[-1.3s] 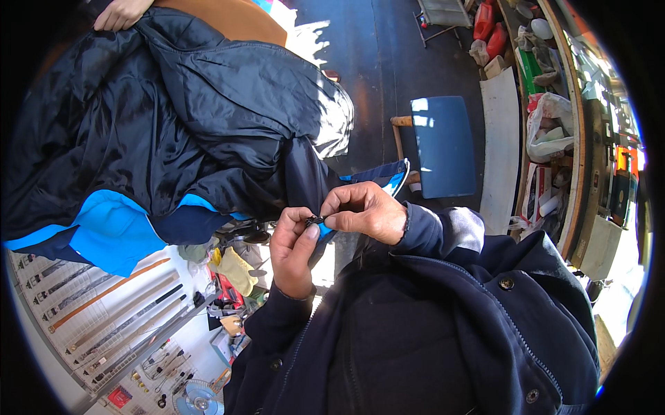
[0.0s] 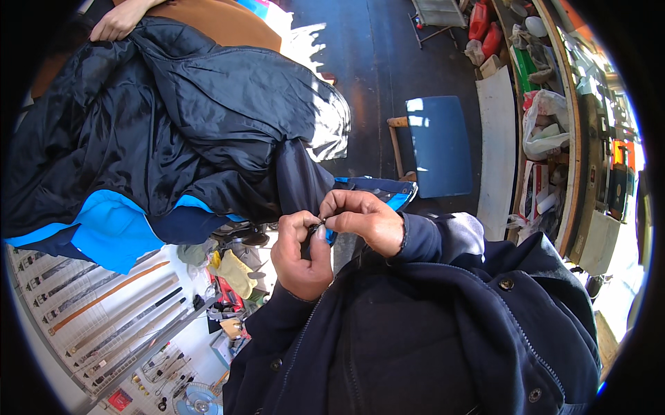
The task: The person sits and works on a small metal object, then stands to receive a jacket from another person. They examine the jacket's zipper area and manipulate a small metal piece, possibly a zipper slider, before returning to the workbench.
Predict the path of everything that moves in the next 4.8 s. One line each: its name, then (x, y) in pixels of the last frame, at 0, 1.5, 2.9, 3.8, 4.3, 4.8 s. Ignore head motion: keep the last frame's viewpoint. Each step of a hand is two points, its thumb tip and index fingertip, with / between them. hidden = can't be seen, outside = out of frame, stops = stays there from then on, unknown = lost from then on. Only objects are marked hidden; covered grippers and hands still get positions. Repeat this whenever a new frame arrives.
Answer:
navy and bright blue jacket with black lining: (192, 143) (301, 104) (322, 115) (351, 92) (280, 154) (202, 223)
thin metal file: hidden hidden hidden (554, 303) (491, 274) (390, 283)
small metal zipper slider: (315, 225) hidden hidden hidden hidden (330, 268)
left hand: (318, 228)/(312, 219) (317, 163)/(322, 159) (294, 168)/(290, 159) (315, 153)/(313, 141) (350, 200)/(353, 192) (332, 272)/(336, 266)
right hand: (330, 221)/(321, 220) (430, 200)/(432, 189) (557, 282)/(557, 279) (550, 298)/(553, 299) (495, 292)/(496, 276) (416, 292)/(393, 280)

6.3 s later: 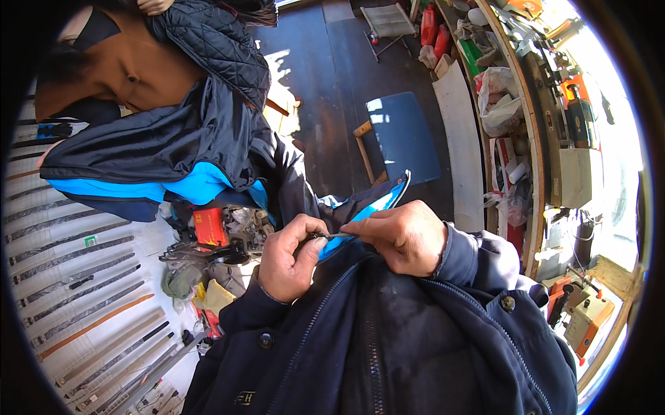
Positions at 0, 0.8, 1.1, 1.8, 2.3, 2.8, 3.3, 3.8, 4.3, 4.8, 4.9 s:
thin metal file: (359, 236) (354, 230) (349, 236) (352, 232) (350, 231) (354, 232) (348, 238) (373, 208) (363, 219) (364, 210) (368, 209)
small metal zipper slider: (317, 236) (316, 231) (313, 226) (317, 222) (315, 221) (319, 226) (316, 229) (309, 220) (330, 221) stops
left hand: (320, 240)/(324, 236) (320, 234)/(322, 231) (319, 231)/(321, 229) (323, 228)/(324, 227) (321, 227)/(324, 224) (319, 229)/(323, 230) (320, 233)/(324, 229) (312, 222)/(314, 219) (328, 228)/(331, 222) stops
right hand: (376, 240)/(353, 232) (370, 236)/(343, 225) (354, 234)/(332, 234) (357, 233)/(336, 229) (357, 230)/(333, 228) (359, 232)/(338, 228) (355, 237)/(332, 236) (362, 219)/(353, 218) (346, 228)/(345, 215) stops

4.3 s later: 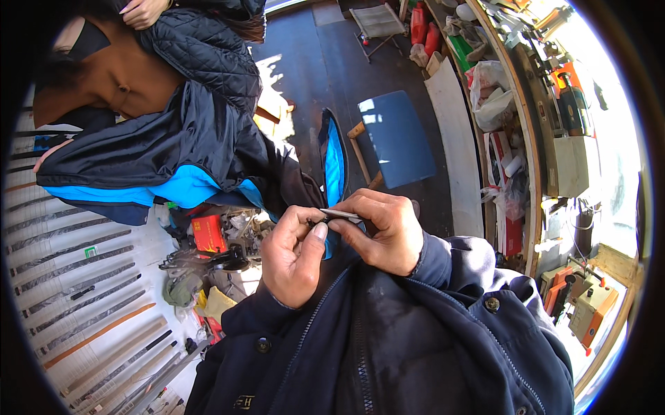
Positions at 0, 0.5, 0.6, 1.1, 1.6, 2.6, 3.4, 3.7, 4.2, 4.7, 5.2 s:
navy and bright blue jacket with black lining: (192, 156) (194, 154) (194, 154) (195, 156) (199, 157) (198, 156) (199, 153) (198, 152) (199, 155) (204, 157) (210, 157)
thin metal file: (355, 217) (356, 208) (360, 207) (364, 217) (367, 219) (365, 218) (368, 210) (368, 203) (364, 224) (363, 231) (360, 237)
small metal zipper slider: (323, 220) (327, 220) (325, 219) (318, 221) (323, 225) (325, 224) (325, 218) (324, 221) (327, 235) (329, 246) (330, 257)
left hand: (321, 227)/(324, 221) (322, 226)/(324, 220) (320, 224)/(323, 220) (311, 224)/(315, 220) (317, 227)/(321, 223) (320, 228)/(325, 230) (319, 221)/(323, 224) (322, 225)/(325, 223) (325, 238)/(324, 229) (328, 250)/(333, 243) (330, 250)/(331, 250)
right hand: (339, 226)/(337, 214) (341, 223)/(338, 215) (339, 223)/(337, 219) (357, 222)/(361, 214) (362, 222)/(364, 216) (366, 223)/(365, 215) (370, 212)/(372, 207) (364, 219)/(361, 211) (344, 232)/(340, 228) (350, 244)/(347, 242) (342, 253)/(339, 252)

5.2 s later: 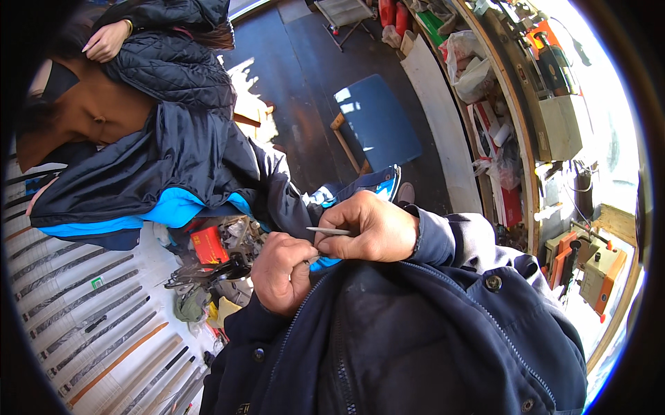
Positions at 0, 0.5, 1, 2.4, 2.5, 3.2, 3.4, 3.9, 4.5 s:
navy and bright blue jacket with black lining: (182, 176) (180, 177) (180, 181) (215, 168) (217, 167) (238, 161) (239, 161) (213, 153) (180, 174)
thin metal file: (343, 232) (351, 231) (351, 243) (542, 159) (542, 161) (557, 189) (559, 199) hidden hidden
small metal zipper slider: (315, 257) (314, 254) hidden hidden hidden hidden hidden hidden (343, 233)
left hand: (313, 250)/(313, 251) (311, 247)/(308, 247) (320, 258)/(318, 258) (296, 237)/(295, 234) (296, 237)/(294, 233) (314, 226)/(315, 221) (315, 221)/(315, 216) (327, 214)/(329, 205) (345, 238)/(338, 217)
right hand: (326, 251)/(324, 251) (334, 253)/(328, 249) (339, 261)/(330, 253) (530, 161)/(530, 163) (534, 164)/(534, 166) (552, 191)/(553, 189) (557, 201)/(558, 197) (566, 198)/(580, 203) (356, 231)/(359, 225)

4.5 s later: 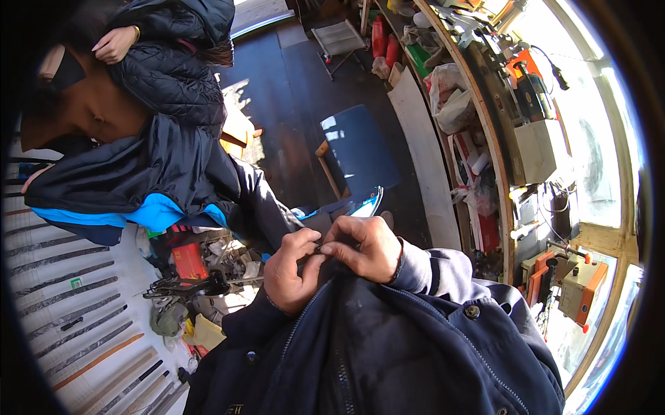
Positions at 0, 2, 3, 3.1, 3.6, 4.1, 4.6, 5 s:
navy and bright blue jacket with black lining: (171, 182) (294, 184) (192, 153) (193, 154) (217, 160) (218, 106) (283, 73) (239, 54)
left hand: (319, 254)/(313, 234) (299, 241)/(306, 233) (255, 251)/(258, 247) (256, 252)/(260, 249) (289, 274)/(293, 268) (254, 306)/(251, 297) (245, 311)/(245, 307) (215, 282)/(218, 282)
right hand: (330, 248)/(333, 242) (290, 218)/(290, 232) (503, 178)/(500, 174) (503, 180)/(500, 178) (318, 282)/(298, 254) (282, 248)/(284, 238) (314, 165)/(325, 148) (293, 196)/(298, 177)

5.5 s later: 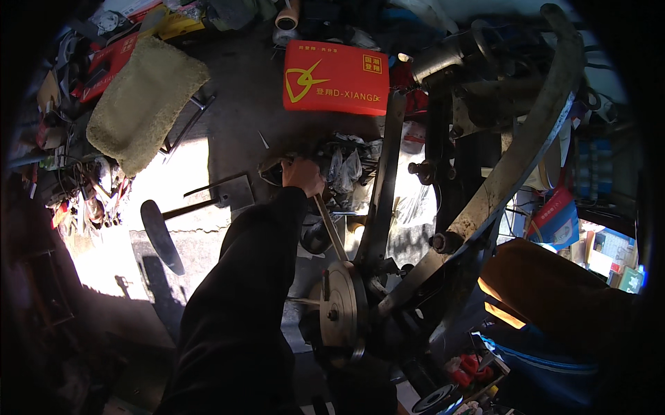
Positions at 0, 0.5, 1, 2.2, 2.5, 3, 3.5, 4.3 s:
small clear plastic bag: (330, 168) (344, 167) (325, 150) outside hidden hidden hidden hidden
left hand: (324, 178)/(316, 177) (337, 160)/(329, 160) (320, 151)/(319, 156) unknown
right hand: (408, 407)/(413, 402) (401, 403)/(405, 399) (391, 414)/(392, 410) unknown

